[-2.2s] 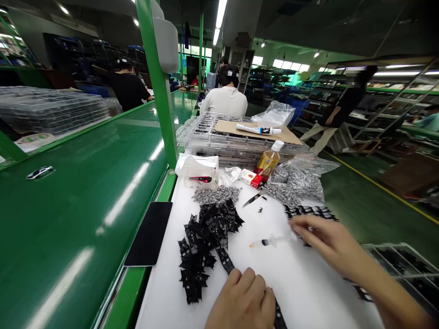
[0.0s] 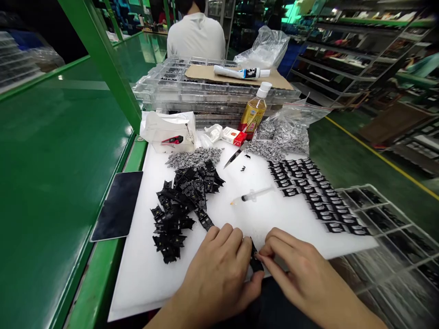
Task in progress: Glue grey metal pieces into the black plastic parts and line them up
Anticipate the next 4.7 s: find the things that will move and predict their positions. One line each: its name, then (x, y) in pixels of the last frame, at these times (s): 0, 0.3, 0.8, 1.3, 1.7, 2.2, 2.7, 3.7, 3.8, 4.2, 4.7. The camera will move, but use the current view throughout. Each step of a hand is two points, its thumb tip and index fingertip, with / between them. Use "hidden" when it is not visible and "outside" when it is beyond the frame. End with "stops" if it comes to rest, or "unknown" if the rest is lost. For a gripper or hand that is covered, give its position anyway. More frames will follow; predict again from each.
black plastic part: (255, 260) (254, 258) (253, 256) (253, 258) (253, 257) (255, 257) (256, 258) (259, 249) (257, 242) (253, 243) (256, 241)
small grey metal piece: (257, 256) (256, 256) (254, 255) (254, 255) (254, 255) (255, 255) (256, 255) (260, 251) (255, 244) stops
small grey metal piece: hidden hidden hidden hidden (263, 171) (262, 229) (263, 237) (254, 239) (253, 239) (250, 240) (253, 238)
left hand: (257, 269)/(250, 259) (258, 271)/(252, 253) (253, 268)/(249, 249) (255, 270)/(248, 249) (255, 271)/(249, 251) (256, 270)/(250, 254) (259, 269)/(250, 253) (245, 267)/(262, 240) (244, 262)/(257, 242) (246, 250)/(254, 249) (246, 251)/(254, 247)
right hand: (265, 253)/(266, 267) (286, 218)/(283, 222) (253, 154)/(254, 147) (251, 155)/(252, 148) (266, 172)/(265, 176) (269, 231)/(262, 230) (271, 236)/(267, 240) (273, 246)/(260, 228) (270, 248)/(256, 233) (270, 250)/(252, 239) (269, 247)/(256, 235)

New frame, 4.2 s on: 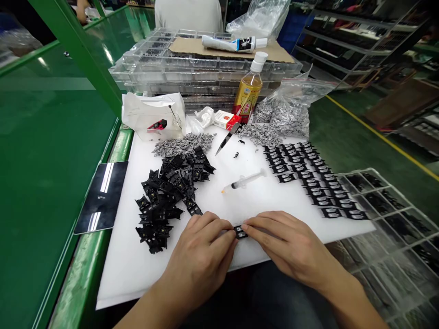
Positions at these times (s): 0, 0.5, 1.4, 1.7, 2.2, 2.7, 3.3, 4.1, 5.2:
black plastic part: (240, 232) (243, 230) (242, 231) (241, 231) (245, 228) (246, 227) (290, 188) stops
black plastic part: (193, 207) (193, 207) (193, 207) (193, 207) (193, 207) (193, 207) (193, 207) (193, 207) (231, 233)
clear glue syringe: (244, 182) (244, 182) (244, 182) (244, 182) (244, 182) (244, 182) (244, 182) (244, 182) (294, 217)
left hand: (234, 239)/(242, 238) (234, 241)/(242, 237) (237, 242)/(245, 234) (237, 241)/(243, 234) (230, 241)/(242, 235) (227, 237)/(241, 231) (237, 243)/(245, 237) (253, 301)/(226, 304) (232, 245)/(233, 223)
right hand: (259, 239)/(241, 228) (259, 235)/(244, 224) (259, 235)/(241, 226) (257, 236)/(240, 227) (259, 232)/(248, 219) (258, 230)/(248, 220) (307, 191)/(299, 183) (201, 230)/(205, 227) (279, 223)/(279, 224)

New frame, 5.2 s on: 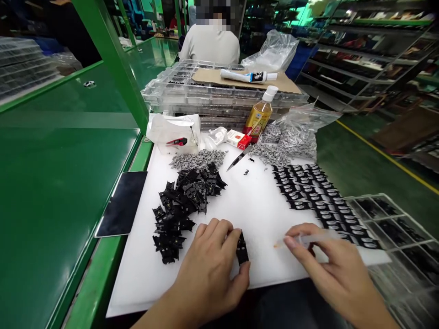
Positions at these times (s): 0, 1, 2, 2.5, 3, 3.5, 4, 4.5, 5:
black plastic part: (241, 249) (251, 258) stops
clear glue syringe: (307, 239) (301, 243) (304, 247) (306, 249) (308, 250) (307, 253) (311, 256) (311, 258) (303, 264)
left hand: (244, 262)/(245, 239) (253, 270)/(251, 245) (254, 269)/(251, 246) (254, 269)/(250, 246) (254, 270)/(251, 245) (255, 270)/(251, 247) (256, 269)/(251, 243) stops
right hand: (292, 243)/(292, 244) (339, 226)/(307, 255) (341, 233)/(306, 260) (345, 237)/(309, 262) (347, 242)/(311, 266) (357, 245)/(312, 267) (362, 252)/(315, 269) (361, 256)/(315, 271) (354, 258)/(310, 276)

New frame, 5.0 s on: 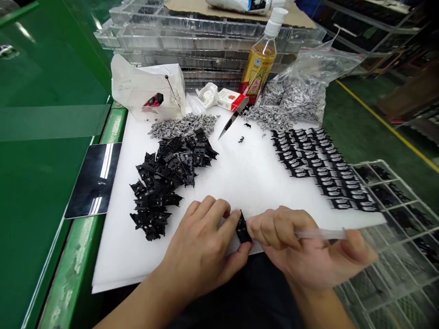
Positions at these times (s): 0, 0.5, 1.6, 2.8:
clear glue syringe: (299, 234) (297, 222) (298, 228) (298, 234)
right hand: (369, 228)/(306, 247) (356, 208)/(303, 238) (355, 216)/(305, 243) (365, 230)/(302, 247)

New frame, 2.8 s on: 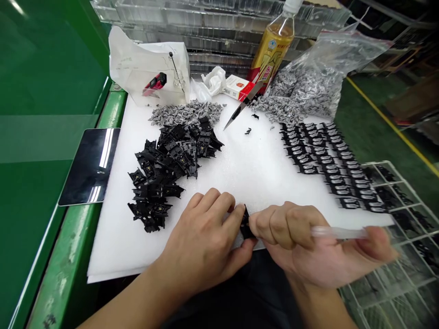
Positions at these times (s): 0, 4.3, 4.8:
black plastic part: (246, 224) (248, 216) (239, 219)
clear glue syringe: (311, 232) (269, 164) (269, 164)
left hand: (252, 236)/(245, 213) (248, 225)/(251, 199) (240, 230)/(242, 208)
right hand: (398, 232)/(314, 246) (341, 304)/(338, 307) (221, 107)/(221, 99)

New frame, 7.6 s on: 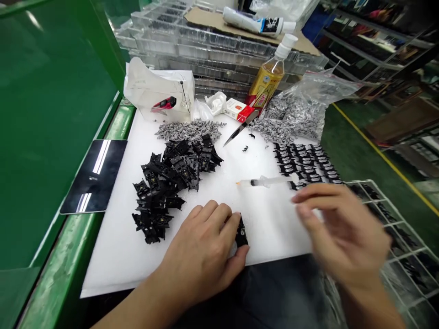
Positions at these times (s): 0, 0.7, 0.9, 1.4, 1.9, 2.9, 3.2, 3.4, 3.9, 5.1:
black plastic part: (241, 233) (239, 233) (239, 234) (239, 232) (239, 234) (238, 234) (244, 234) (244, 228) (242, 225) (245, 223)
small grey metal piece: hidden hidden hidden (267, 214) (264, 218) (250, 223) (245, 224) (242, 225) hidden (243, 221)
left hand: (243, 245)/(241, 222) (236, 243)/(242, 220) (238, 244)/(242, 222) (240, 244)/(241, 224) (240, 245)/(242, 223) (238, 245)/(238, 234) (238, 247)/(250, 222) (231, 240)/(247, 219) (236, 235)/(245, 230) (235, 236)/(246, 231)
right hand: (294, 206)/(294, 207) (279, 144)/(275, 149) (284, 194)/(278, 194) (278, 220)/(271, 210) (273, 219)/(267, 222) (245, 235)/(239, 243) (260, 229)/(254, 224) (262, 231)/(250, 213) (261, 232)/(245, 222) (261, 235)/(247, 228)

